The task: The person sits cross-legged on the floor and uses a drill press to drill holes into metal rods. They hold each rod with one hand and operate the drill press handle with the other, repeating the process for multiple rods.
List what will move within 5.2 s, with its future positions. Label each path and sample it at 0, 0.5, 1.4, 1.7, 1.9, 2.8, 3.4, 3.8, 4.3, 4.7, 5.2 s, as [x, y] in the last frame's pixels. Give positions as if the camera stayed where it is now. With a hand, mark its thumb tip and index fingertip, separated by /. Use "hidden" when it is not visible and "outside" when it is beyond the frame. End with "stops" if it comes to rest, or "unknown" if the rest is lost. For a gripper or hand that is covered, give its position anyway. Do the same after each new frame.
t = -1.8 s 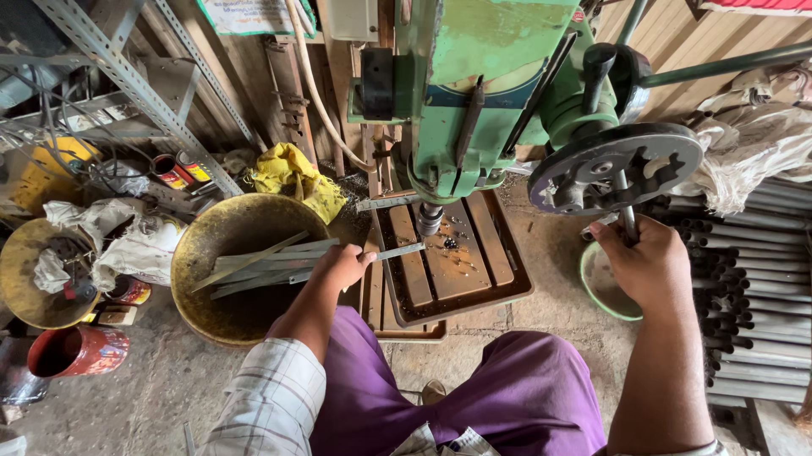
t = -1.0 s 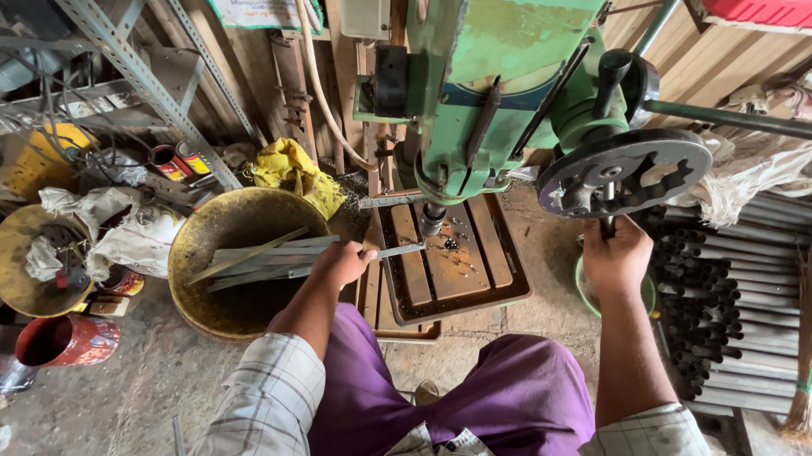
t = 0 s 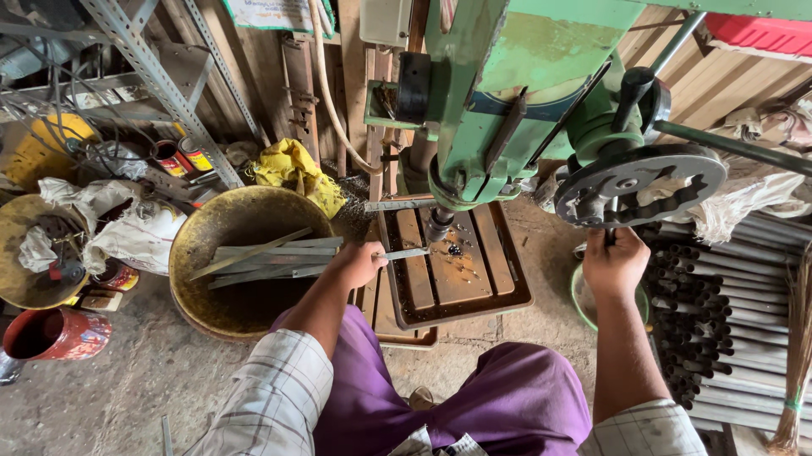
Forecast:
flat grey metal strip: [362, 261] [363, 262] [363, 262] [353, 263] [329, 266] hidden hidden hidden hidden hidden hidden
flat grey metal strip: hidden hidden hidden hidden hidden hidden [258, 283] [307, 259] [361, 257] stops
drill press feed handle: [610, 219] [610, 220] [605, 222] [643, 211] [655, 214] [671, 233] [679, 224] [656, 222] [655, 221] [645, 219] [633, 221]
left hand: [387, 260]/[382, 257] [388, 259]/[379, 259] [389, 260]/[383, 260] [377, 261]/[371, 260] [355, 262]/[348, 260] [262, 276]/[261, 277] [249, 278]/[249, 274] [317, 257]/[304, 253] [372, 254]/[360, 261] stops
right hand: [596, 222]/[600, 243] [597, 220]/[598, 242] [580, 215]/[587, 204] [647, 234]/[634, 240] [656, 236]/[638, 234] [661, 226]/[641, 233] [655, 222]/[652, 243] [650, 230]/[632, 231] [645, 233]/[627, 232] [634, 234]/[624, 239] [615, 230]/[611, 239]

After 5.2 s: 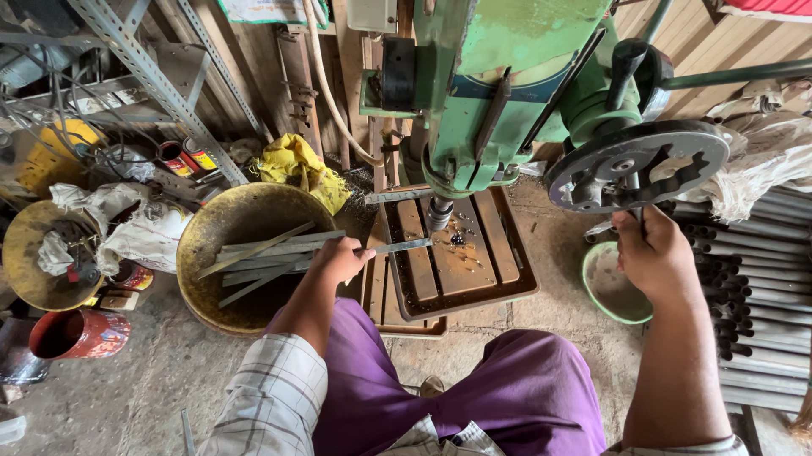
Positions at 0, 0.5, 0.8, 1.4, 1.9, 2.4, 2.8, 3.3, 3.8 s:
drill press feed handle: [637, 205] [623, 206] [620, 205] [612, 203] [613, 203] [611, 204] [611, 204] [609, 203] [601, 203]
right hand: [618, 216]/[614, 225] [606, 212]/[619, 232] [605, 208]/[613, 225] [599, 207]/[603, 212] [603, 206]/[603, 211] [601, 206]/[602, 213] [601, 202]/[601, 214] [601, 203]/[601, 219] [594, 204]/[593, 201]

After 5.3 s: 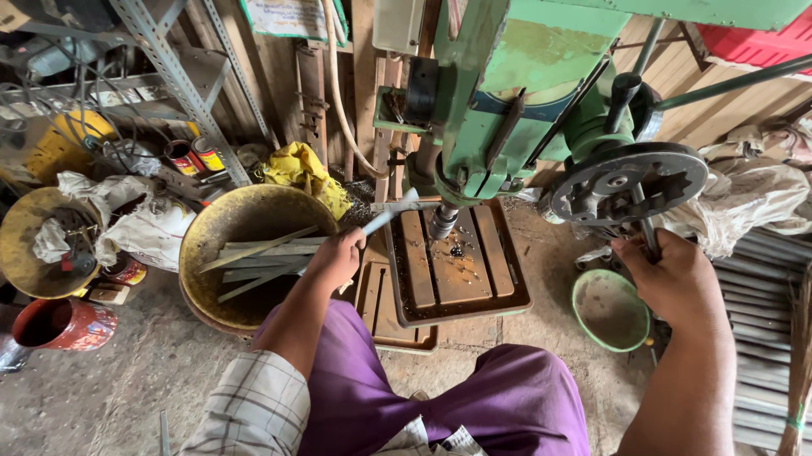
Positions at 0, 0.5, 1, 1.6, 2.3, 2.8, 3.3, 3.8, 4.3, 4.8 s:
flat grey metal strip: [358, 236] [382, 276] [356, 243] [368, 259] stops
drill press feed handle: [646, 225] [665, 228] [668, 230] [652, 232] [636, 234] [630, 233] [618, 233] [614, 230] stops
left hand: [355, 245]/[360, 243] [399, 282]/[385, 276] [372, 239]/[357, 241] [386, 257]/[376, 260] [388, 256]/[379, 258] [386, 256]/[379, 260] [386, 256]/[379, 257] [393, 258]/[385, 262] [395, 254]/[390, 254] [396, 254]/[390, 254]
right hand: [619, 247]/[633, 263] [635, 251]/[648, 262] [635, 249]/[645, 260] [618, 250]/[632, 265] [607, 243]/[619, 256] [604, 242]/[618, 267] [597, 233]/[608, 255] [602, 230]/[604, 245] [602, 230]/[605, 238] [602, 225]/[602, 237]

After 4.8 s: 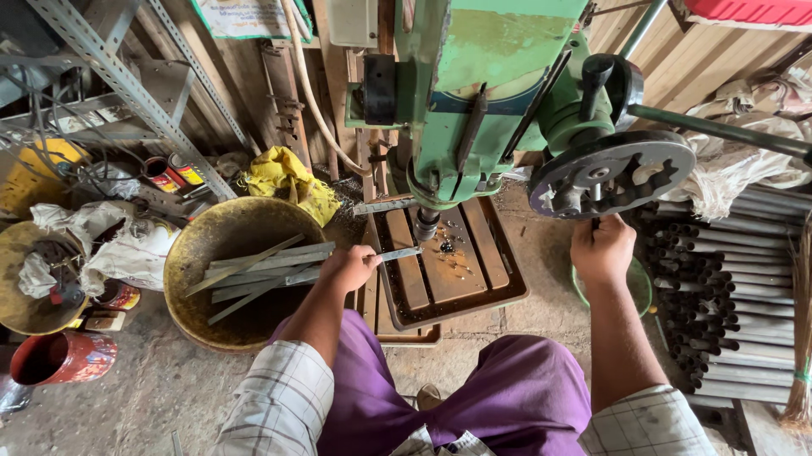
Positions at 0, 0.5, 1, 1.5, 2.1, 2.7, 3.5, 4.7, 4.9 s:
flat grey metal strip: [355, 263] [354, 265] [354, 265] [351, 267] [232, 354] hidden hidden hidden hidden
flat grey metal strip: hidden hidden hidden hidden hidden [255, 294] [348, 265] stops
drill press feed handle: [595, 210] [596, 211] [593, 211] [592, 214] [642, 200] [659, 218] [618, 208] [593, 207] [592, 205]
left hand: [380, 257]/[375, 257] [380, 257]/[375, 256] [379, 257]/[376, 258] [379, 260]/[373, 261] [270, 327]/[261, 332] [262, 289]/[260, 285] [379, 255]/[356, 256] stops
right hand: [585, 208]/[587, 220] [585, 209]/[589, 221] [581, 207]/[584, 223] [576, 215]/[580, 222] [612, 221]/[623, 231] [614, 230]/[631, 239] [586, 233]/[599, 239] [573, 211]/[585, 230] [581, 212]/[585, 231]

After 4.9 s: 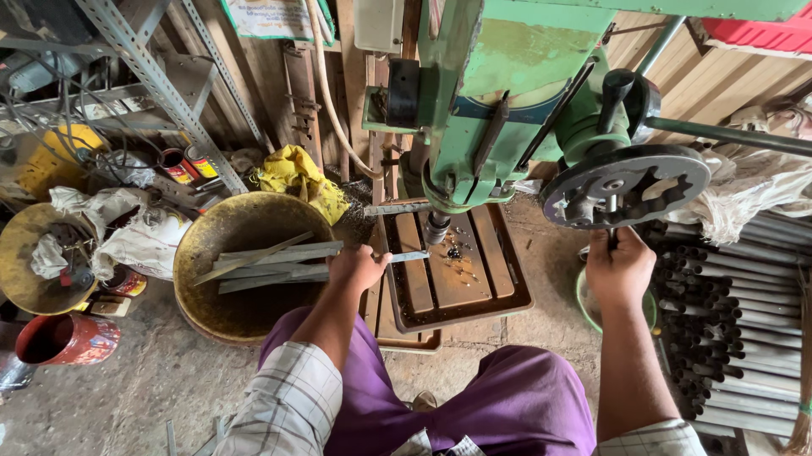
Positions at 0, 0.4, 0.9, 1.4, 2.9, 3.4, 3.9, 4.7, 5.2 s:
flat grey metal strip: [362, 263] [362, 264] [362, 264] [363, 264] [362, 265] [341, 289] [339, 242] [367, 269] [360, 267]
drill press feed handle: [612, 222] [610, 219] [610, 219] [608, 219] [606, 220] [633, 223] [633, 222] [632, 226] [626, 227]
left hand: [390, 254]/[369, 258] [385, 264]/[379, 261] [385, 265]/[379, 262] [385, 266]/[378, 264] [385, 265]/[381, 263] [360, 305]/[365, 307] [350, 235]/[354, 225] [367, 267]/[372, 265] [374, 262]/[368, 263]
right hand: [600, 228]/[603, 247] [600, 225]/[601, 242] [599, 225]/[600, 232] [600, 226]/[599, 226] [593, 225]/[600, 241] [610, 246]/[623, 263] [609, 242]/[621, 261] [605, 245]/[615, 252] [598, 245]/[610, 252]

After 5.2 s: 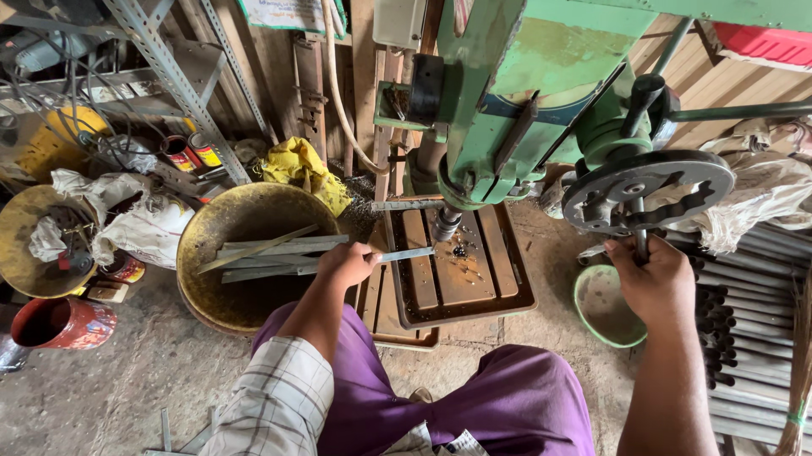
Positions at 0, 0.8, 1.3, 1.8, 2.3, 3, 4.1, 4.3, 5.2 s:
flat grey metal strip: [365, 261] [367, 261] [367, 262] [368, 261] [369, 260] [370, 260] [370, 258] [369, 258] [314, 254]
drill press feed handle: [639, 229] [638, 231] [624, 229] [623, 227] [622, 226] [619, 224] [614, 226] [612, 226] [666, 229]
left hand: [380, 256]/[374, 257] [381, 257]/[375, 257] [382, 258]/[375, 257] [387, 262]/[387, 259] [389, 261]/[389, 257] [391, 261]/[389, 255] [391, 259]/[390, 254] [391, 259]/[392, 254] [334, 244]/[327, 245]
right hand: [610, 247]/[621, 255] [607, 245]/[616, 258] [604, 231]/[616, 256] [611, 232]/[612, 253] [612, 229]/[611, 242] [606, 221]/[608, 238] [602, 224]/[605, 250] [602, 223]/[600, 215] [645, 250]/[650, 268]

